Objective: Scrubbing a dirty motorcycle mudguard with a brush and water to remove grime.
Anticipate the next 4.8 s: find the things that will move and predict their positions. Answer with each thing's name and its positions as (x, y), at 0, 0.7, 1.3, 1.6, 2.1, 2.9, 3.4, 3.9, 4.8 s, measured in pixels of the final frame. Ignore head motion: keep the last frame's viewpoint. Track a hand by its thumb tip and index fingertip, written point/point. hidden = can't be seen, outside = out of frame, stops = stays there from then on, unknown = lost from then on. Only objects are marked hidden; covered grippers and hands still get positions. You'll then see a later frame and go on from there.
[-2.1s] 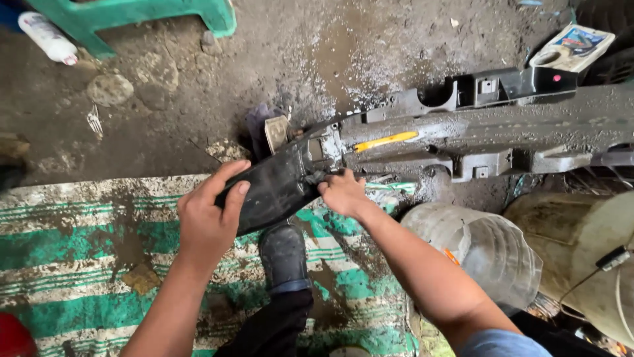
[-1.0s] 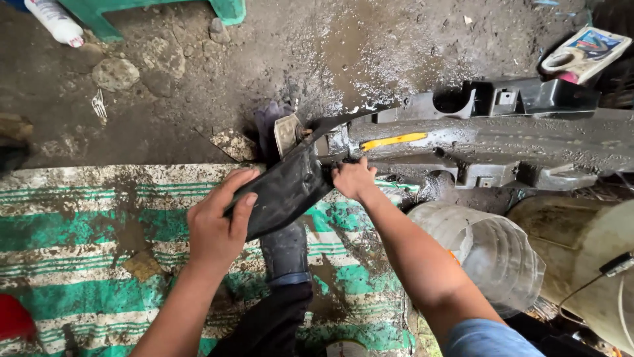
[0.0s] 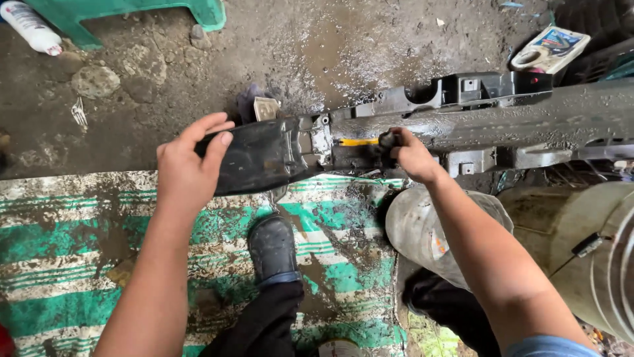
black plastic motorcycle mudguard: (416, 131) (437, 139) (465, 157) (465, 156) (450, 141) (437, 131) (428, 130) (443, 147) (448, 159)
dark scrubbing rag: (389, 142) (365, 152) stops
yellow-handled brush: (361, 142) (361, 142) (361, 142) (361, 142) (361, 142) (361, 142) (384, 147) (415, 154) (427, 250)
clear plastic water container: (441, 233) (464, 251) (442, 259) (412, 244) (408, 238) stops
left hand: (227, 137)/(227, 119) (214, 119)/(209, 102) (233, 180)/(224, 165) (247, 175)/(228, 173) (245, 171)/(225, 157) (244, 168)/(226, 157) (244, 165)/(227, 154) (242, 163)/(224, 154) (241, 157)/(225, 150)
right hand: (390, 158)/(387, 135) (475, 202)/(484, 206) (485, 224)/(486, 224) (444, 223)/(457, 222) (378, 217)/(389, 208) (368, 167)/(372, 165) (359, 138)/(365, 144) (456, 137)/(454, 134) (450, 217)/(450, 224)

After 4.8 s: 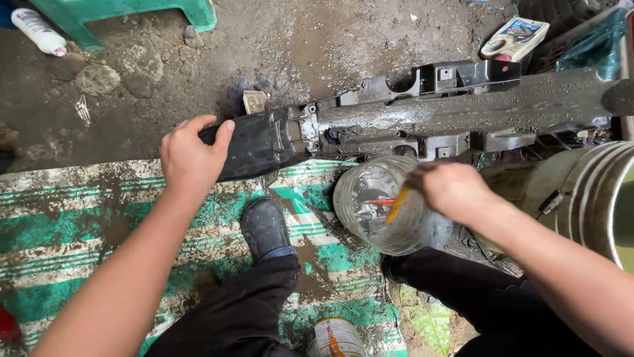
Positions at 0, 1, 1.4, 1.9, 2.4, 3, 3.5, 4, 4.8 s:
black plastic motorcycle mudguard: (411, 118) (401, 104) (401, 109) (392, 92) (393, 78) (386, 77) (388, 76) (374, 70) (375, 79)
dark scrubbing rag: (338, 135) (338, 135) (338, 135) (337, 138) (386, 124) (382, 107) (335, 120) (310, 117) (312, 119)
yellow-handled brush: (398, 202) (377, 199) (360, 208) stops
left hand: (226, 124)/(212, 119) (233, 124)/(217, 114) (233, 125)/(216, 116) (234, 134)/(219, 122) (230, 122)/(218, 111) (229, 109)/(217, 99) (232, 105)/(216, 91) stops
right hand: (419, 175)/(421, 183) (371, 175)/(365, 179) (384, 119)/(369, 124) (348, 154)/(342, 139) (386, 131)/(377, 128) (387, 112)/(377, 105) (349, 121)/(328, 114) (325, 130)/(303, 115) (321, 110)/(323, 110)

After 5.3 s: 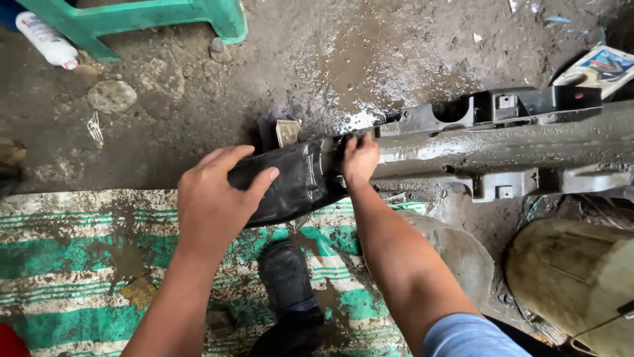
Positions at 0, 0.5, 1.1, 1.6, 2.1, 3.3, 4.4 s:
black plastic motorcycle mudguard: (446, 151) (444, 144) (441, 144) (445, 140) (461, 136) (469, 139) (462, 141)
dark scrubbing rag: (350, 146) (372, 156) (381, 168) (348, 160) (359, 158) (409, 152) (419, 122)
right hand: (353, 140)/(359, 137) (378, 169)/(390, 163) (386, 176)/(372, 165) (367, 168)/(350, 168) (380, 164)/(351, 151) (423, 154)/(415, 147) (412, 157)/(422, 118)

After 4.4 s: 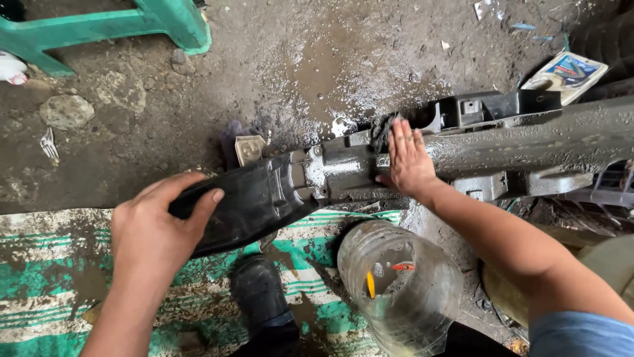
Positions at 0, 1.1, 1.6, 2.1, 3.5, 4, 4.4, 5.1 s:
dark scrubbing rag: (385, 133) (376, 128) (387, 134) (404, 129) (363, 123) (386, 167) (364, 168) (475, 154)
left hand: (213, 192)/(199, 176) (212, 192)/(195, 176) (211, 191)/(195, 176) (212, 192)/(196, 176) (211, 190)/(194, 175) (215, 202)/(199, 185) (212, 207)/(199, 189) (203, 211)/(192, 197)
right hand: (381, 167)/(389, 128) (401, 137)/(392, 134) (391, 149)/(385, 121) (415, 120)/(412, 123) (367, 131)/(358, 130) (395, 174)/(395, 175) (375, 180)/(365, 169) (479, 164)/(484, 162)

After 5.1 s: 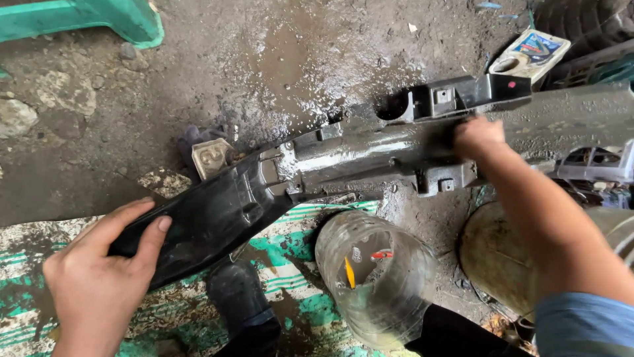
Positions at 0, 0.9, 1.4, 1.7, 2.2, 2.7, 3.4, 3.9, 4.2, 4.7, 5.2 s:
black plastic motorcycle mudguard: (396, 147) (370, 160) (356, 162) (355, 164) (352, 167) (347, 169) (335, 169) (332, 169) (335, 168) (332, 171) (329, 174)
dark scrubbing rag: (451, 139) (430, 159) (312, 173) (350, 172) (340, 177) (326, 181) (285, 174) (271, 169) (279, 166) (264, 161) (270, 156)
left hand: (158, 218)/(145, 204) (55, 212)/(54, 204) (71, 212)/(68, 204) (77, 207)/(75, 200) (78, 202)/(78, 195) (77, 201)/(75, 196) (77, 204)/(78, 197) stops
right hand: (454, 149)/(459, 147) (417, 186)/(428, 170) (329, 188)/(308, 183) (387, 192)/(347, 188) (374, 208)/(378, 213) (350, 190)/(330, 194) (314, 177)/(296, 183) (295, 175)/(276, 180) (301, 178)/(301, 183) (263, 174)/(261, 173) (272, 162)/(275, 153)

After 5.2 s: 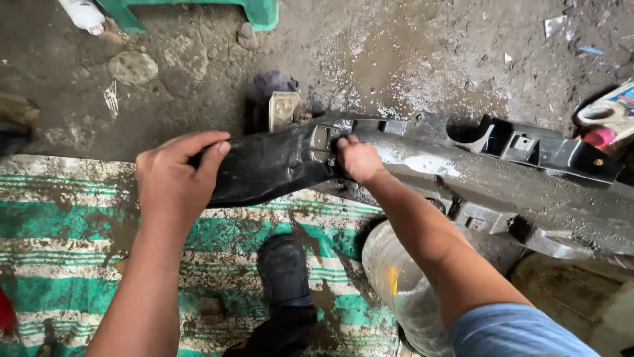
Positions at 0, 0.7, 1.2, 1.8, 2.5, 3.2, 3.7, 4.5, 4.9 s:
black plastic motorcycle mudguard: (446, 167) (443, 160) (451, 157) (453, 151) (459, 156) (452, 146) (474, 142) (462, 138) (456, 144)
dark scrubbing rag: (340, 147) (354, 129) (437, 158) (347, 132) (351, 131) (360, 118) (273, 131) (476, 114) (459, 143)
left hand: (218, 141)/(225, 138) (222, 134)/(228, 133) (222, 123)/(224, 116) (221, 122)/(224, 115) (218, 132)/(225, 126) (222, 143)/(229, 141) (223, 132)/(225, 126) (214, 125)/(217, 120) (210, 159)/(208, 149)
right hand: (341, 152)/(345, 145) (367, 156)/(345, 139) (427, 174)/(430, 159) (342, 176)/(342, 129) (358, 132)/(360, 126) (371, 115)/(373, 109) (286, 128)/(292, 122) (468, 143)/(462, 115) (466, 151)/(465, 130)

